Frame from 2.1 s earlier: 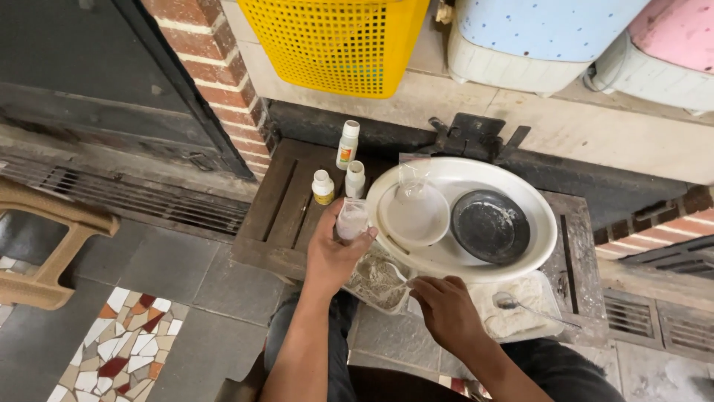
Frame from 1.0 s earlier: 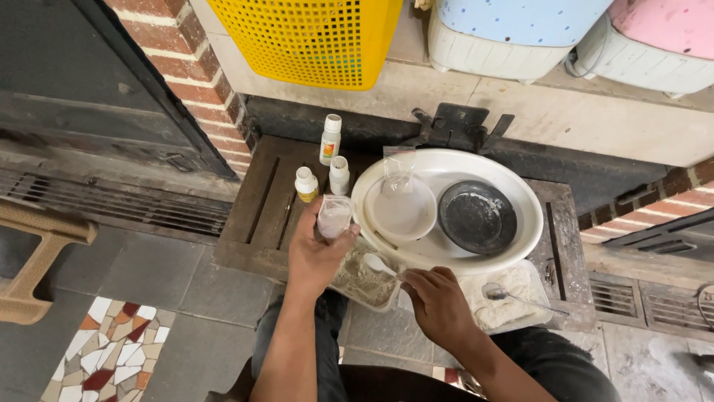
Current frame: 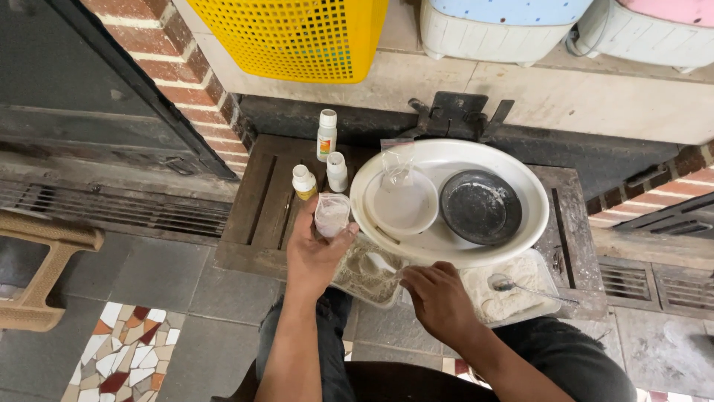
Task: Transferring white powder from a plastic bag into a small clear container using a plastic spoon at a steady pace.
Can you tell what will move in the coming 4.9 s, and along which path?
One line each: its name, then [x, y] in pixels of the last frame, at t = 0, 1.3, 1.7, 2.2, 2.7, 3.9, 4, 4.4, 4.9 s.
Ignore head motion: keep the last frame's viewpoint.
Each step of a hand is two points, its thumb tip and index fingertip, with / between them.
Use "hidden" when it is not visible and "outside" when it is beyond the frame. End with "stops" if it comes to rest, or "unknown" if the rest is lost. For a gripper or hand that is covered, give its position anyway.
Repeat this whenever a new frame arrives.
small clear plastic bag of powder: [331, 214] [356, 224] [375, 236] [330, 212] [334, 214] [342, 219] [356, 226] [371, 235] [333, 215]
white plastic spoon: [395, 271] [442, 249] [412, 255] [410, 261] [387, 263] [432, 242] [432, 243] [407, 257] [395, 274]
left hand: [352, 227]/[333, 197] [374, 240]/[363, 207] [392, 260]/[380, 214] [350, 225]/[330, 193] [357, 228]/[325, 197] [365, 237]/[340, 200] [377, 246]/[358, 205] [390, 254]/[375, 213] [353, 227]/[329, 196]
right hand: [403, 284]/[399, 276] [498, 267]/[481, 256] [458, 274]/[435, 275] [431, 273]/[424, 271] [396, 272]/[395, 266] [482, 258]/[469, 247] [486, 263]/[473, 251] [442, 278]/[426, 274] [406, 294]/[399, 282]

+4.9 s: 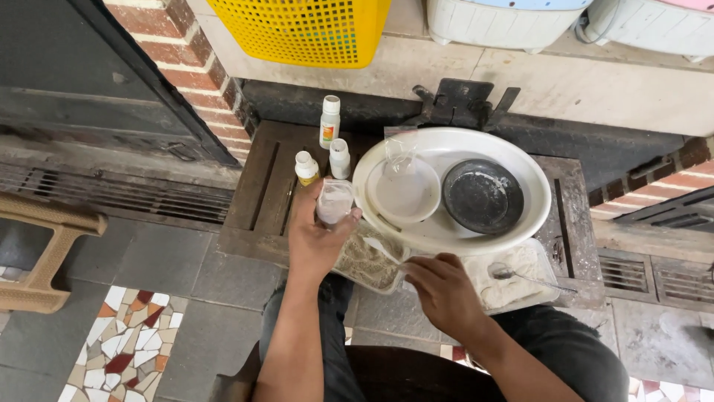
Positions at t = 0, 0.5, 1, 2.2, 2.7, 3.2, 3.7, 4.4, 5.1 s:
white plastic spoon: [395, 260] [382, 254] [389, 260] [394, 262] [372, 263] [368, 256] [362, 268] [370, 273] [372, 275]
right hand: [405, 279]/[400, 268] [395, 269]/[382, 267] [407, 275]/[398, 284] [399, 278]/[396, 277] [384, 277]/[378, 277] [382, 267]/[374, 269] [375, 281]/[369, 280] [381, 281]/[374, 280] [383, 287]/[376, 280]

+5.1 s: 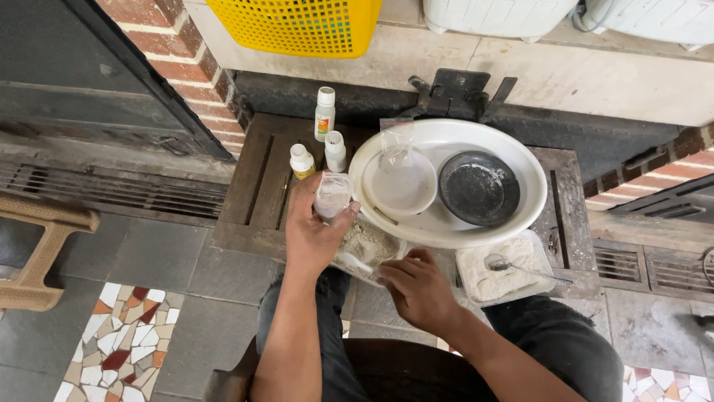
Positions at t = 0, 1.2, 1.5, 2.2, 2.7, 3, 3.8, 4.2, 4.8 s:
small clear plastic bag of powder: [332, 195] [335, 196] [334, 197] [334, 195] [365, 215] [368, 217] [330, 194] [329, 194] [369, 216]
white plastic spoon: [369, 269] [390, 249] [387, 250] [406, 245] [433, 224] [406, 240] [396, 247] [400, 245] [436, 229]
left hand: [353, 208]/[330, 176] [355, 207]/[327, 176] [354, 208]/[327, 176] [354, 207]/[326, 175] [382, 236]/[373, 196] [384, 237]/[375, 196] [349, 205]/[322, 178] [353, 206]/[323, 178] [385, 240]/[376, 199]
right hand: [381, 280]/[373, 274] [396, 255]/[395, 250] [393, 258]/[391, 252] [431, 245]/[421, 243] [470, 242]/[464, 230] [434, 262]/[423, 256] [402, 254]/[400, 248] [415, 248]/[411, 246] [473, 248]/[467, 235]

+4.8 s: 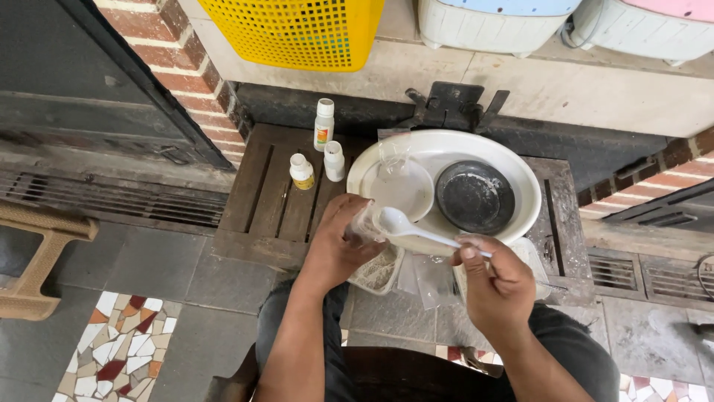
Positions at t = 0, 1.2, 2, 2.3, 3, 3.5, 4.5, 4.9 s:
small clear plastic bag of powder: [366, 222] [333, 204] [326, 201] [356, 215] [338, 208] [341, 206] [338, 206] [358, 220]
white plastic spoon: [431, 236] [384, 253] [407, 241] [437, 228] [423, 250] [401, 258] [410, 251] [445, 238]
left hand: [381, 246]/[372, 206] [353, 217]/[326, 185] [347, 210]/[315, 180] [382, 233]/[358, 196] [358, 224]/[336, 187] [361, 219]/[332, 185] [360, 221]/[331, 186] [373, 242]/[362, 204]
right hand: [466, 254]/[460, 241] [392, 258]/[389, 254] [446, 246]/[436, 241] [490, 237]/[478, 231] [453, 265]/[451, 258] [407, 264]/[407, 260] [423, 252]/[419, 251] [496, 253]/[488, 245]

